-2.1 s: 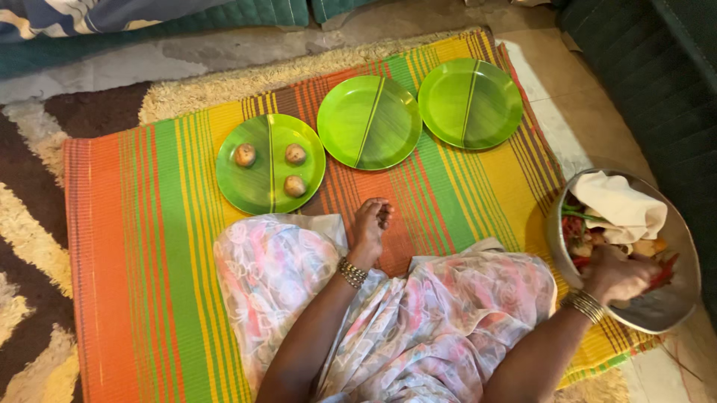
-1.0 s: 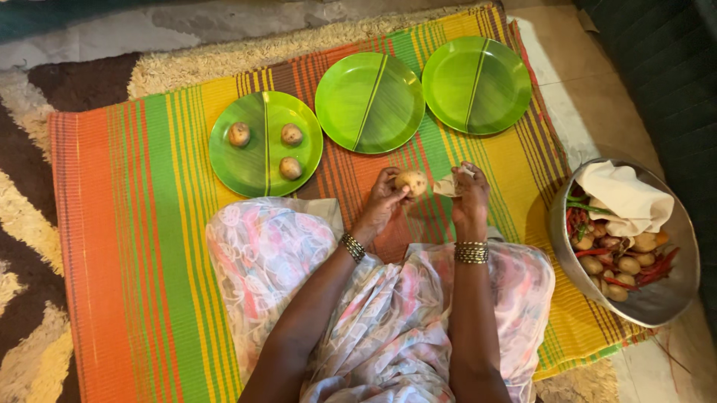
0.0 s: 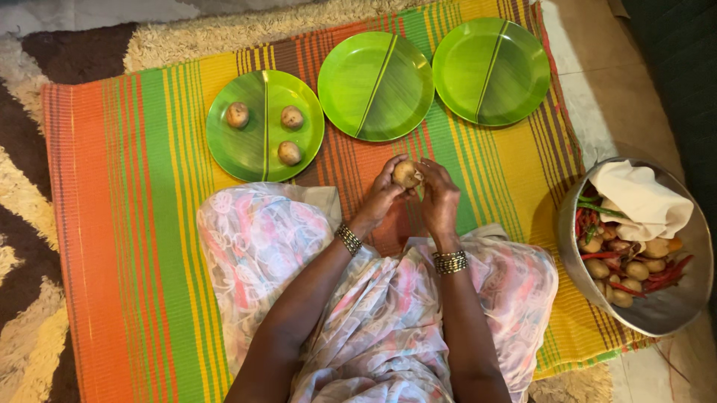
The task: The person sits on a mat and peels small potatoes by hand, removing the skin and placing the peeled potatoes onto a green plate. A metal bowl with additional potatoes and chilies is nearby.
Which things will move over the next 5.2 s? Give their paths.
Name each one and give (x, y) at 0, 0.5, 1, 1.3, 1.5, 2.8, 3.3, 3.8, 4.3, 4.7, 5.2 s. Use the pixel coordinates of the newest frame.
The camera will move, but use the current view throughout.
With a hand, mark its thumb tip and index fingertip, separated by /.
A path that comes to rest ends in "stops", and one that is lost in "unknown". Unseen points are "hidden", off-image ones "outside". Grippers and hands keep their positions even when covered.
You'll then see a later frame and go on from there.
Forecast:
small beige cloth scrap: (419, 182) (414, 175) (424, 165) (408, 169) (407, 173) (409, 170) (428, 172) (422, 170) (443, 173) (442, 172) (431, 172)
left hand: (405, 187)/(406, 157) (411, 188)/(407, 152) (415, 187)/(404, 157) (414, 186)/(403, 158) (413, 184)/(399, 157) (411, 183)/(398, 156) (422, 187)/(403, 158) (423, 189)/(408, 164) (424, 189)/(411, 174) (420, 185)/(403, 176) (415, 184)/(403, 167)
right hand: (428, 179)/(419, 162) (418, 186)/(417, 162) (432, 177)/(432, 167) (412, 185)/(409, 173) (417, 184)/(415, 174) (416, 189)/(410, 178) (432, 180)/(436, 163) (413, 185)/(413, 167) (443, 176)/(441, 169) (437, 173)/(440, 166) (430, 177)/(439, 162)

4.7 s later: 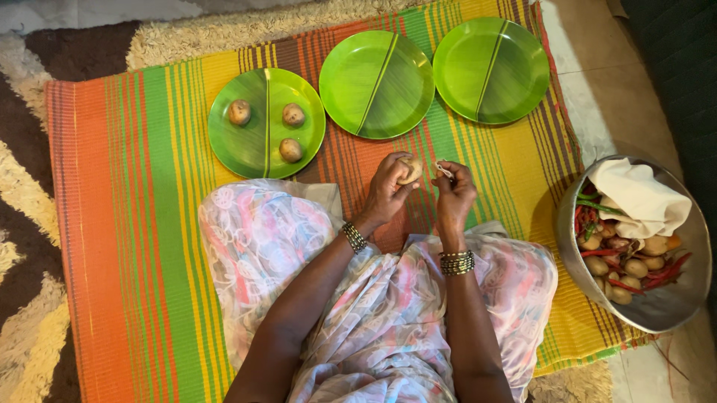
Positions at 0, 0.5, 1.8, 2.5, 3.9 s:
small beige cloth scrap: (444, 170) (433, 170) (424, 170) (411, 178) (431, 169)
left hand: (421, 182)/(405, 174) (416, 181)/(404, 164) (396, 166)/(408, 150) (387, 162)/(405, 148) (385, 160)/(407, 150)
right hand: (439, 171)/(441, 164) (432, 174)/(440, 159) (427, 174)/(427, 166) (413, 176)/(412, 169) (430, 172)/(434, 165)

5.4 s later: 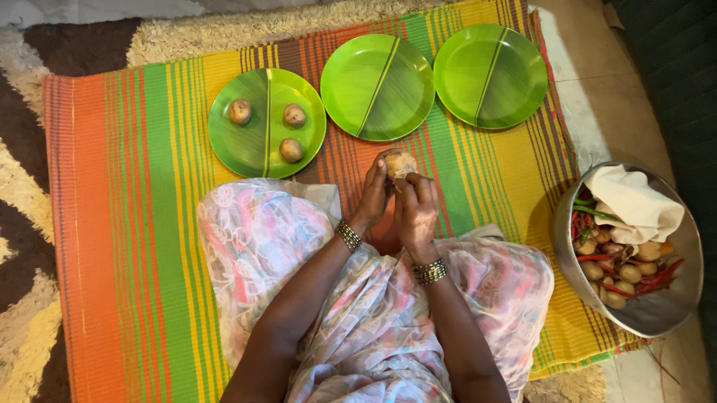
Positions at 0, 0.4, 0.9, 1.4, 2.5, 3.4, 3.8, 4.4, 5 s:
small beige cloth scrap: (403, 174) (420, 173) (418, 172) (421, 174) (417, 171) (407, 171) (428, 176) (422, 176) (414, 173)
left hand: (378, 159)/(400, 153) (385, 161)/(404, 157) (385, 161)/(404, 157) (391, 164)/(409, 163) (393, 164)/(409, 163) (393, 163)/(405, 160) (398, 168)/(409, 165) (401, 169)/(408, 164) (404, 172)/(409, 164)
right hand: (402, 189)/(400, 181) (420, 178)/(425, 171) (417, 178)/(416, 173) (424, 179)/(423, 171) (419, 181)/(417, 172) (410, 187)/(407, 180) (424, 175)/(428, 169) (422, 179)/(424, 171) (415, 181)/(417, 174)

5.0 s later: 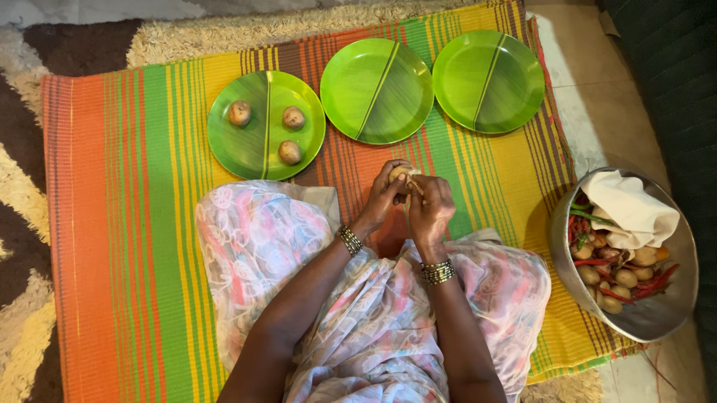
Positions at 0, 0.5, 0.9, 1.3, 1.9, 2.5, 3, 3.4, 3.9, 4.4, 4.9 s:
left hand: (404, 175)/(409, 168) (401, 173)/(408, 167) (394, 169)/(408, 166) (393, 169)/(407, 167) (397, 172)/(410, 166) (393, 167)/(407, 165) (400, 182)/(408, 164) (403, 186)/(408, 163) (399, 185)/(408, 166) (400, 190)/(408, 162) (408, 185)/(408, 160)

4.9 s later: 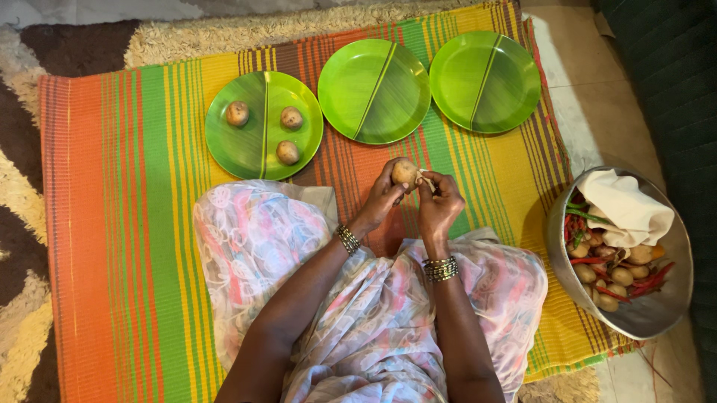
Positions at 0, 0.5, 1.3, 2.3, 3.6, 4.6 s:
left hand: (406, 185)/(406, 160) (407, 190)/(405, 158) (402, 187)/(406, 159) (413, 181)/(407, 159) (416, 192)/(413, 166) (418, 197)/(412, 167)

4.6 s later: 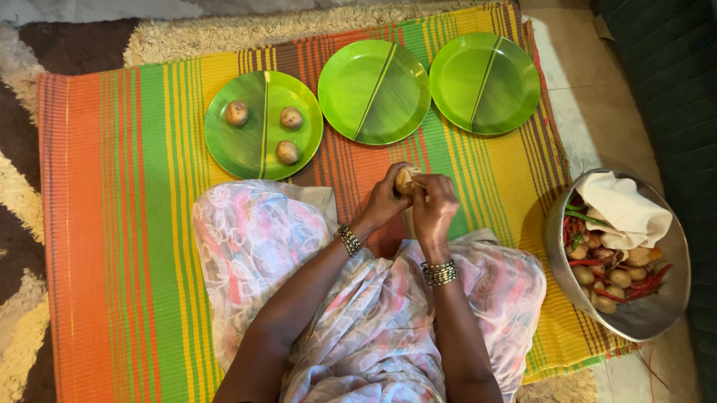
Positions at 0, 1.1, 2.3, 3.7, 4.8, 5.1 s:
small beige cloth scrap: (412, 175) (432, 172) (429, 173) (428, 174) (414, 176) (418, 175)
left hand: (417, 197)/(411, 166) (422, 197)/(414, 166) (417, 199)/(414, 164) (415, 204)/(417, 171) (402, 186)/(397, 163) (402, 178)/(399, 170)
right hand: (417, 184)/(418, 178) (430, 178)/(435, 172) (429, 178)/(432, 173) (431, 178)/(435, 172) (415, 182)/(419, 176) (416, 180)/(421, 175)

